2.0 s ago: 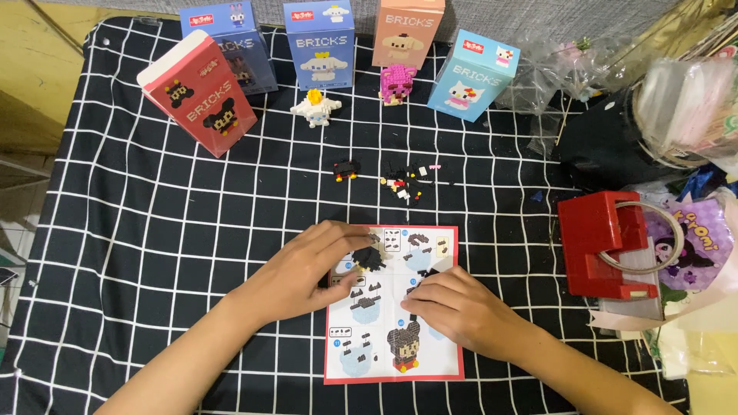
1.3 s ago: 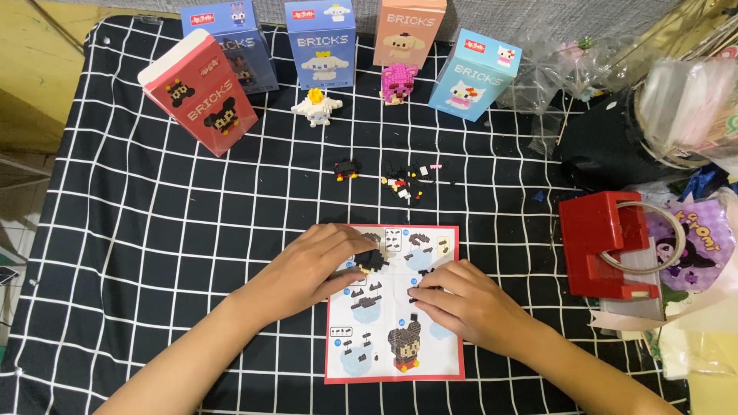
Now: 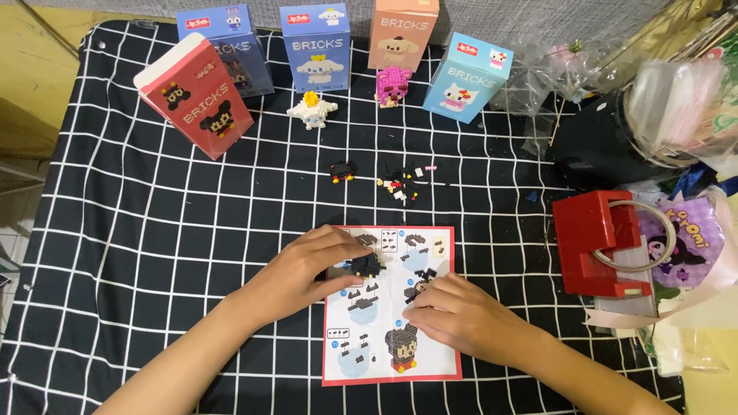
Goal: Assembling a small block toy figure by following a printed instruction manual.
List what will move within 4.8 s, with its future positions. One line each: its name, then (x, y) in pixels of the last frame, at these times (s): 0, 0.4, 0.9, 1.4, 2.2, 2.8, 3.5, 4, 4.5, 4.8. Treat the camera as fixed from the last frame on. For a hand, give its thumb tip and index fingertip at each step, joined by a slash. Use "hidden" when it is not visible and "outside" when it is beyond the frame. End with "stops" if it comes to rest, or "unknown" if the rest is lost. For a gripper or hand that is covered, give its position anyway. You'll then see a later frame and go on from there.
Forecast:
partly built black block figure head: (366, 266) (366, 266) (366, 266) (365, 266) (365, 291) (369, 292) stops
left hand: (359, 286)/(373, 252) (360, 291)/(373, 251) (359, 285)/(373, 252) (360, 285)/(367, 257) (358, 311)/(372, 280) stops
right hand: (419, 322)/(406, 316) (423, 322)/(410, 317) (428, 317)/(412, 307) (444, 276)/(434, 269) (433, 301)/(412, 281) (437, 265)/(421, 253) (447, 187)/(437, 172) (434, 185)/(418, 170) (427, 173)/(415, 166) (413, 173)/(411, 168)

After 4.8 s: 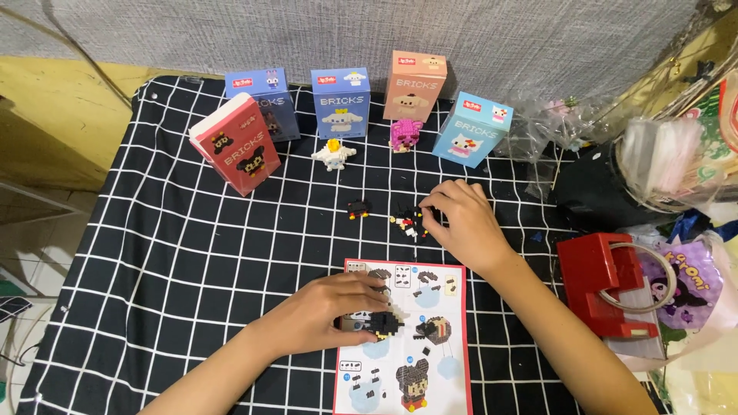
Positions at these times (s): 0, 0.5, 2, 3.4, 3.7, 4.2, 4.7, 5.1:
right hand: (424, 212)/(422, 208) (421, 209)/(420, 209) (421, 265)/(421, 268) (433, 223)/(421, 219) (429, 223)/(430, 224) (432, 226)/(426, 226) (428, 233)/(425, 233) (428, 234)/(425, 235)

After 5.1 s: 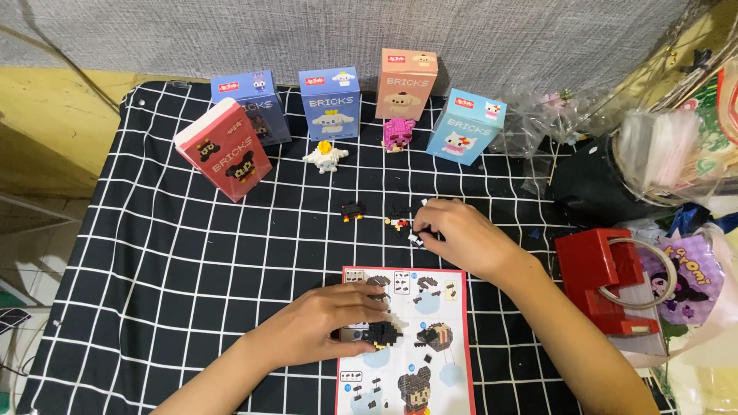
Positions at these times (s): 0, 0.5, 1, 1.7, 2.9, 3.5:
right hand: (423, 235)/(420, 236) (404, 236)/(404, 236) (426, 228)/(426, 231) (417, 218)/(404, 214) (422, 243)/(418, 241) (447, 321)/(440, 319)

